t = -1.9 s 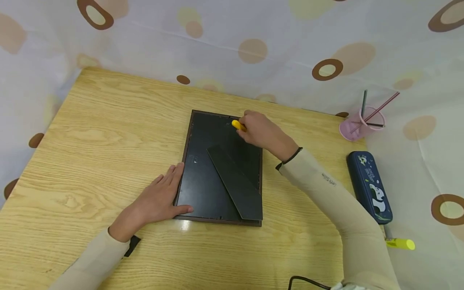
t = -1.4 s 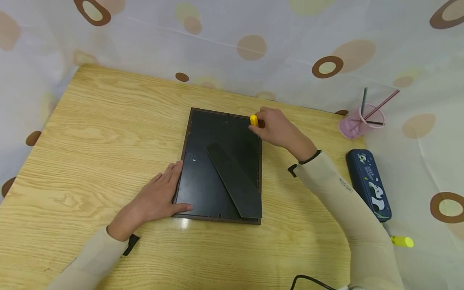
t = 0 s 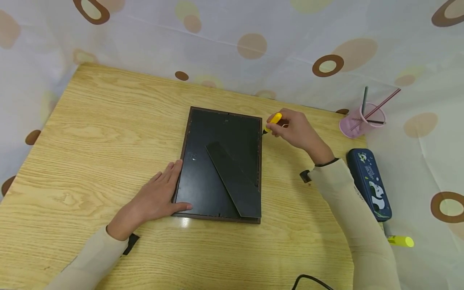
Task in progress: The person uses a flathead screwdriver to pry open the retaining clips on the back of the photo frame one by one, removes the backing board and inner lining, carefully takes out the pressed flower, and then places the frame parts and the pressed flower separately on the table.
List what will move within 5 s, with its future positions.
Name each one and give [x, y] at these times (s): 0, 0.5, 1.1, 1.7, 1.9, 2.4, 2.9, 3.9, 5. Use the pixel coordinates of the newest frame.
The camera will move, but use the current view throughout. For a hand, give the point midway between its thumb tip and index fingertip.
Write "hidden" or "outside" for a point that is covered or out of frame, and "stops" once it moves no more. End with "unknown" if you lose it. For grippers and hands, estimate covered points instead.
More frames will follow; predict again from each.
yellow-handled flathead screwdriver: [273, 122] [267, 125] [269, 127] [253, 154] [249, 157] [251, 159] [251, 160] [245, 167] [233, 174]
right hand: [271, 127] [265, 131] [266, 134] [255, 159] [252, 164] [253, 167] [253, 168] [248, 174] [236, 177]

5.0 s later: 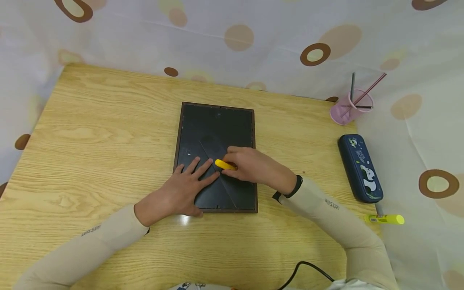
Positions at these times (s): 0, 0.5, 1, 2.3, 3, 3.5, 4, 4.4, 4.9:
yellow-handled flathead screwdriver: [228, 167] [227, 166] [231, 160] [252, 161] [269, 165] [273, 167] [265, 164] [256, 161] [240, 166]
right hand: [231, 169] [230, 170] [234, 165] [255, 167] [266, 169] [271, 170] [263, 169] [256, 167] [241, 172]

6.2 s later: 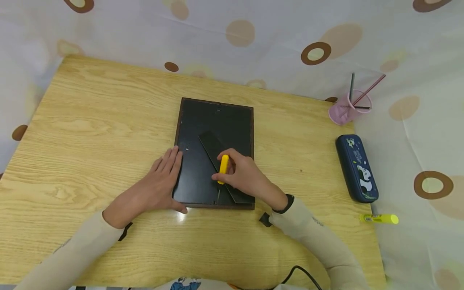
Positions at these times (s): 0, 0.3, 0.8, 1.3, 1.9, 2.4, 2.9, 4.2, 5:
yellow-handled flathead screwdriver: [223, 173] [223, 170] [220, 170] [219, 171] [217, 171] [214, 172] [214, 172] [213, 182] [215, 195]
right hand: [223, 170] [222, 164] [221, 164] [220, 164] [217, 165] [213, 167] [213, 167] [213, 172] [218, 189]

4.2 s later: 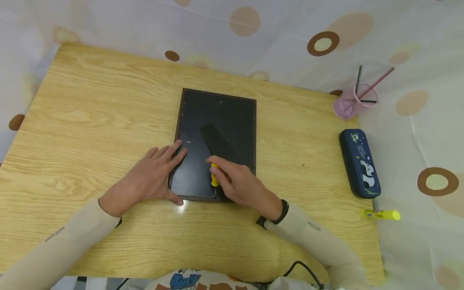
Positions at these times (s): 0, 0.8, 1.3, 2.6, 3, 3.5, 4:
yellow-handled flathead screwdriver: [215, 177] [217, 190] [216, 198] [221, 192] [250, 161] [284, 134] hidden
right hand: [216, 167] [220, 185] [218, 198] [224, 188] [255, 154] [285, 122] unknown

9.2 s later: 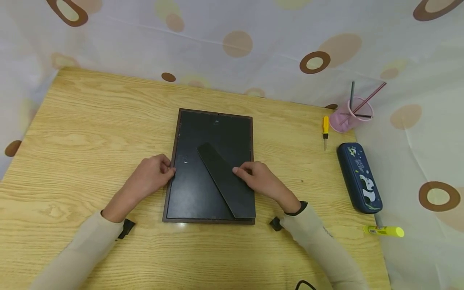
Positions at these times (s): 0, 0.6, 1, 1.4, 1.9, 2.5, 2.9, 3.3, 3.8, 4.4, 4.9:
black backing board with stand: [212, 164] [213, 165] [213, 164] [213, 164] [213, 164] [210, 159] [211, 158] [219, 153] [250, 142] [289, 142] [293, 143]
left hand: [180, 168] [183, 161] [184, 160] [184, 159] [186, 156] [183, 156] [183, 155] [189, 149] [189, 165] [186, 184] [183, 193]
right hand: [240, 172] [239, 175] [239, 176] [239, 176] [240, 176] [245, 164] [250, 162] [259, 161] [286, 152] [322, 151] [325, 152]

